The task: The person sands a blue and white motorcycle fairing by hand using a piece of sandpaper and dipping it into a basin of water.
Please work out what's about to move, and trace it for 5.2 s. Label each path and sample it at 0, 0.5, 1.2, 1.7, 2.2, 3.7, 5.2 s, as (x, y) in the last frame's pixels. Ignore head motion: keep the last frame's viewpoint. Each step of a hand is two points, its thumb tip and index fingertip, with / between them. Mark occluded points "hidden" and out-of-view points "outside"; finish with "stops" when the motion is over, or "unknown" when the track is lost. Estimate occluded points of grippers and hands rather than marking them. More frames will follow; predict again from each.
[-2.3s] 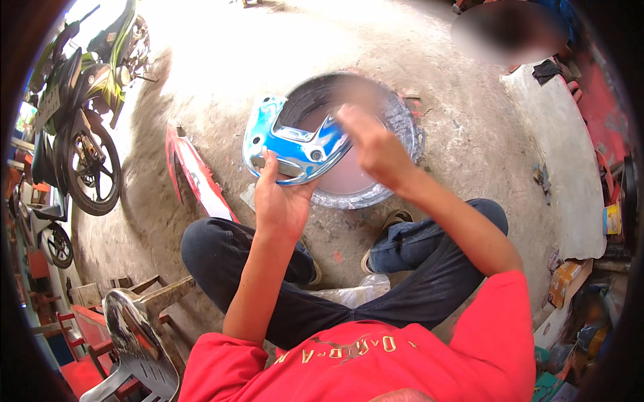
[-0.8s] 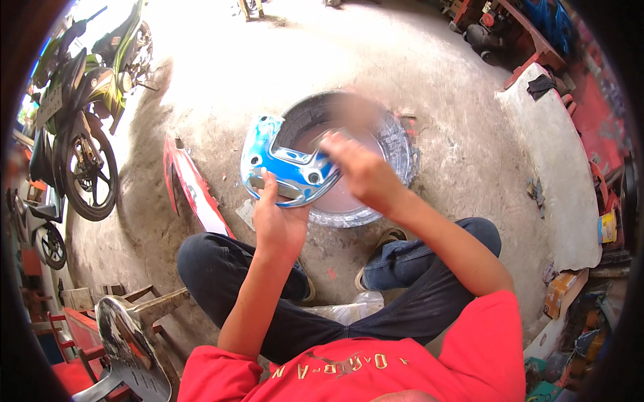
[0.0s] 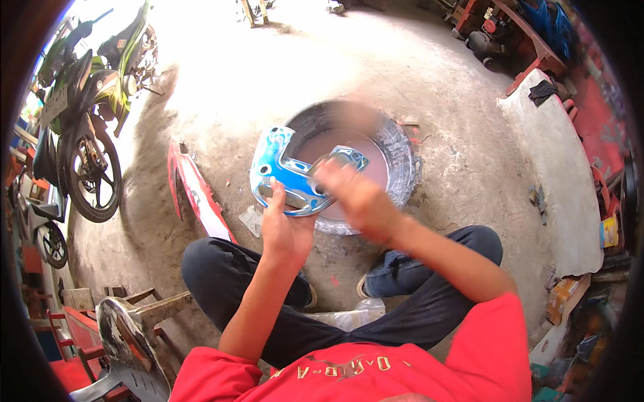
dark gray piece of sandpaper: (322, 171) (342, 147) (340, 156) (352, 147) (322, 171) (335, 159) (315, 173)

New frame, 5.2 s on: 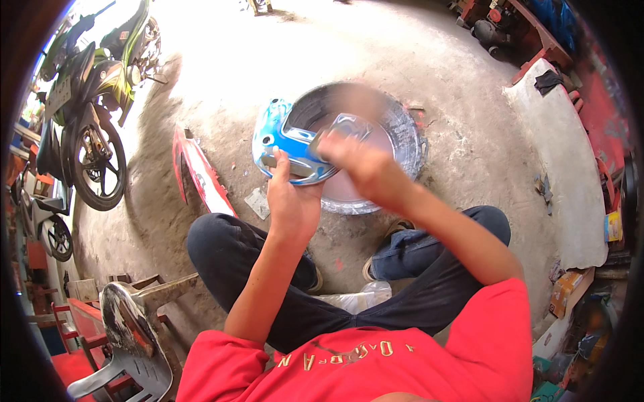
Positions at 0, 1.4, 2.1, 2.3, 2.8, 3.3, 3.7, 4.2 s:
blue and white motorcycle fairing: (296, 148) (297, 144) (333, 158) (331, 160) (343, 163) (340, 159) stops
dark gray piece of sandpaper: (322, 147) (314, 162) (322, 122) (318, 126) (352, 103) (332, 109) (346, 105) (323, 127)
left hand: (282, 150)/(295, 136) (280, 147)/(293, 134) (333, 163)/(330, 146) (333, 170)/(331, 154) (343, 177)/(340, 158) (339, 174)/(336, 156) (333, 167)/(333, 156) (330, 161)/(329, 149)
right hand: (353, 159)/(332, 137) (334, 180)/(312, 168) (346, 144)/(321, 117) (349, 139)/(330, 110) (359, 131)/(342, 103) (341, 143)/(317, 123) (353, 128)/(333, 107) (342, 143)/(322, 132)

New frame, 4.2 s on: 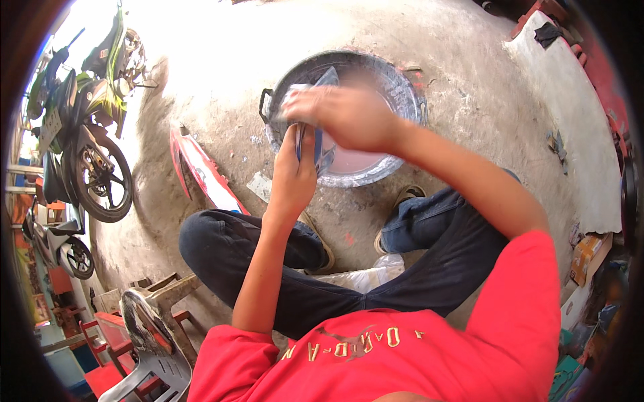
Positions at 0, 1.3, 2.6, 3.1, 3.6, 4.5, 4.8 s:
blue and white motorcycle fairing: (315, 133) (315, 128) (313, 109) (316, 123) (312, 112) (312, 101) (311, 106)
dark gray piece of sandpaper: (295, 100) (314, 80) (288, 126) (315, 64) (293, 108) (290, 111) (289, 105)
right hand: (319, 114)/(294, 106) (320, 104)/(301, 91) (316, 123)/(289, 115) (329, 101)/(305, 88) (324, 112)/(298, 104) (311, 121)/(289, 113) (318, 110)/(292, 105)

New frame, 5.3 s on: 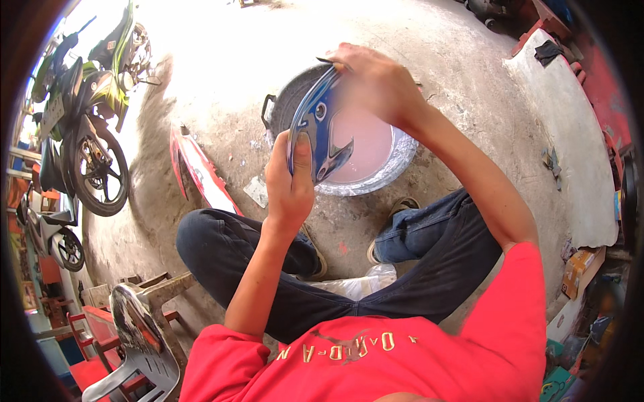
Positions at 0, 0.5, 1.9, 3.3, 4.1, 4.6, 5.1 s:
blue and white motorcycle fairing: (320, 129) (319, 98) (299, 137) (282, 127) (294, 114) (288, 127) (282, 124)
dark gray piece of sandpaper: (332, 62) (286, 121) (375, 95) (298, 138) (302, 128) (332, 93) (306, 122)
left hand: (303, 144)/(305, 140) (302, 146)/(305, 140) (282, 132)/(291, 132) (266, 127)/(279, 117) (278, 114)/(291, 104) (266, 125)/(282, 113) (263, 124)/(282, 112)
right hand: (333, 90)/(316, 81) (314, 132)/(293, 122) (365, 84)/(364, 90) (315, 139)/(296, 127) (320, 128)/(309, 108) (337, 80)/(331, 96) (327, 136)/(308, 120)

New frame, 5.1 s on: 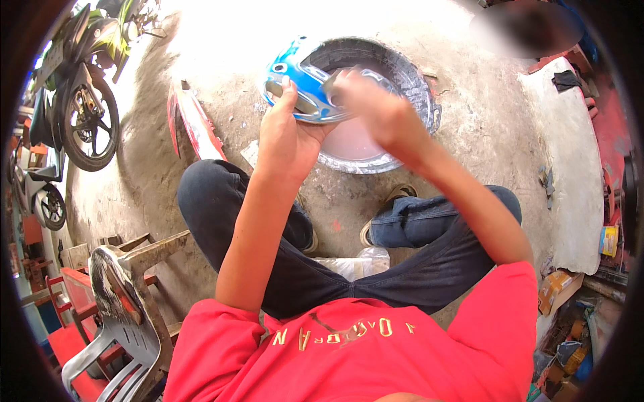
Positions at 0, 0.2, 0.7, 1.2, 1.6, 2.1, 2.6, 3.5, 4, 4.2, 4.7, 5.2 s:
blue and white motorcycle fairing: (309, 85) (308, 84) (311, 91) (305, 85) (307, 84) (302, 82) (296, 86) (301, 89) (322, 86) (312, 91) (308, 93) (317, 97)
dark gray piece of sandpaper: (337, 88) (328, 108) (361, 74) (340, 77) (360, 61) (336, 75) (318, 101) (322, 111) (359, 64) (340, 83) (326, 103) (355, 74)
left hand: (290, 82)/(310, 73) (289, 83)/(307, 73) (289, 86)/(307, 75) (288, 84)/(304, 73) (285, 82)/(302, 71) (282, 85)/(297, 72) (280, 89)/(296, 74) (271, 88)/(300, 77) (300, 84)/(313, 79) (299, 84)/(312, 78) (289, 79)/(308, 68) (282, 79)/(304, 78)
right hand: (357, 107)/(340, 87) (351, 115)/(332, 95) (369, 94)/(353, 78) (356, 103)/(341, 85) (360, 90)/(345, 70) (358, 100)/(334, 83) (346, 110)/(325, 91) (342, 119)/(323, 105) (368, 87)/(355, 72) (363, 97)/(344, 81) (357, 113)/(335, 93) (368, 104)/(353, 84)

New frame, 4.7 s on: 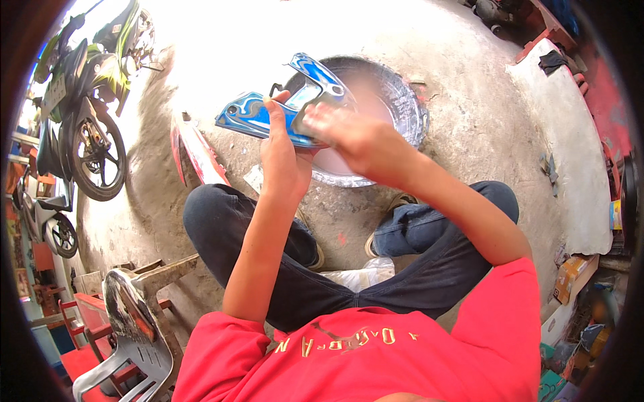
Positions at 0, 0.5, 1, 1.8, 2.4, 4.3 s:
blue and white motorcycle fairing: (294, 114) (302, 116) (300, 115) (296, 115) (293, 114) (306, 107)
dark gray piece of sandpaper: (310, 121) (335, 90) (332, 93) (308, 131) (314, 122) (340, 85)
right hand: (339, 126)/(317, 110) (351, 117)/(334, 101) (346, 121)/(325, 103) (341, 132)/(317, 113) (346, 132)/(323, 112) (359, 103)/(336, 84)

